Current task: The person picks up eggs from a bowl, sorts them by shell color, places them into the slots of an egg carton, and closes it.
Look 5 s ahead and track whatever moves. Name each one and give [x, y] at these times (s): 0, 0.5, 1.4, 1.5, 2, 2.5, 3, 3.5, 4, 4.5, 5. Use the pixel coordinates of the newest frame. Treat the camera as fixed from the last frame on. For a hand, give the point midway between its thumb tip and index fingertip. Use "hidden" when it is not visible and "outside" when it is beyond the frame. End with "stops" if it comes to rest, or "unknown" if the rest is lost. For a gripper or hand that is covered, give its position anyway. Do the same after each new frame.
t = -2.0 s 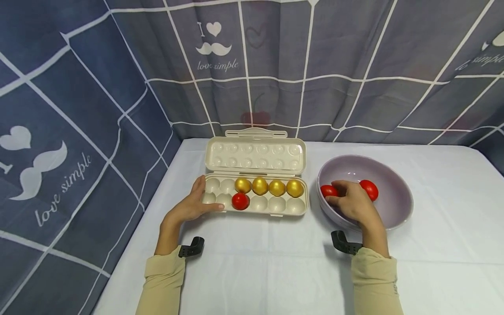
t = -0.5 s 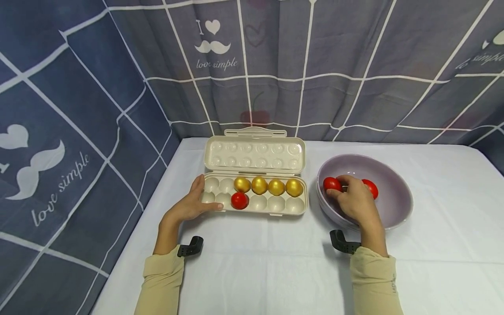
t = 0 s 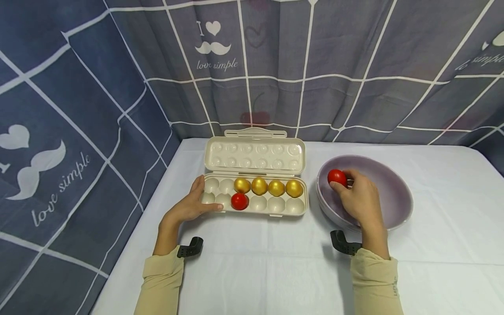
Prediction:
red egg: [337, 179] [332, 172] [294, 172] [289, 173] [269, 178] [259, 190] [258, 196] [258, 199] stops
right hand: [336, 179] [331, 172] [292, 175] [287, 176] [266, 181] [253, 191] [253, 197] [253, 200] stops

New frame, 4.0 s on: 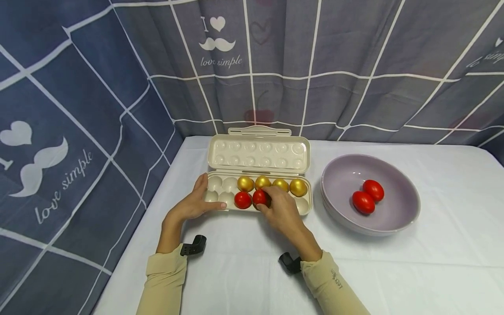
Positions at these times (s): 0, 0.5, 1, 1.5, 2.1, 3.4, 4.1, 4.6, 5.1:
right hand: [257, 199] [257, 200] [259, 200] [262, 193] [273, 187] [344, 180] [354, 183] [359, 188] [352, 187]

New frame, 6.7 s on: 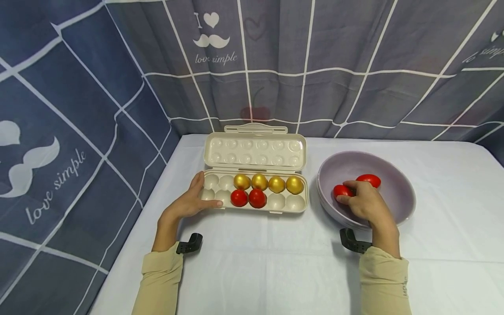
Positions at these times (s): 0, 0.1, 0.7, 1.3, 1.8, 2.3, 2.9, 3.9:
red egg: [343, 192] [342, 192] [346, 182] [338, 171] [316, 173] [296, 175] [279, 186] [275, 198]
right hand: [341, 192] [341, 192] [345, 181] [337, 170] [315, 173] [293, 176] [275, 187] [271, 200]

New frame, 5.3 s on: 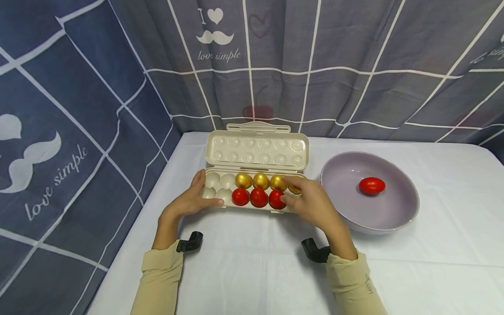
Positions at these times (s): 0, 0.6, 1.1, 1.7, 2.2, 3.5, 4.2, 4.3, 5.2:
red egg: [372, 186] [372, 186] [372, 186] [372, 186] [372, 186] [373, 190] [355, 192] [354, 192] [352, 188]
right hand: [281, 190] [294, 179] [325, 169] [345, 169] [357, 169] [366, 184] [355, 188] [353, 189] [350, 185]

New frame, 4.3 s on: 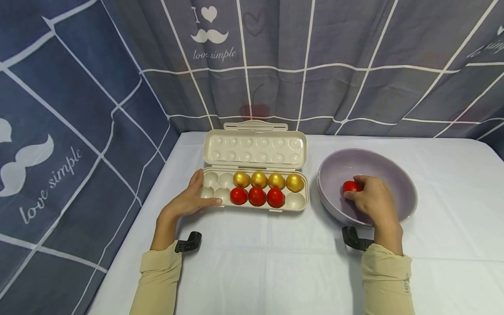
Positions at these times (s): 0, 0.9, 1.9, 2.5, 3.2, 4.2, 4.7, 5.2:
red egg: [352, 189] [350, 185] [323, 170] [300, 178] [293, 196] stops
right hand: [351, 186] [348, 183] [323, 170] [296, 180] [289, 197] [294, 167] [294, 151] [300, 134]

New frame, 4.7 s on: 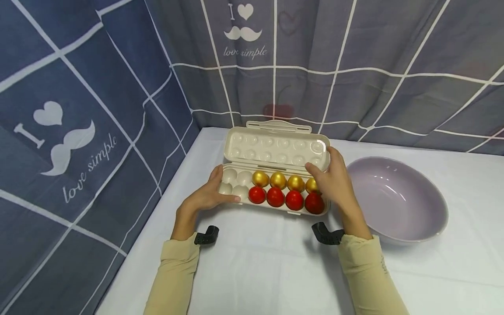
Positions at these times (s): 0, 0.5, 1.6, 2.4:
cream plastic egg carton: [275, 171] [276, 171] [270, 185] [273, 189]
left hand: [228, 183] [228, 183] [231, 173] [244, 190]
right hand: [318, 154] [325, 138] [299, 194] [296, 205]

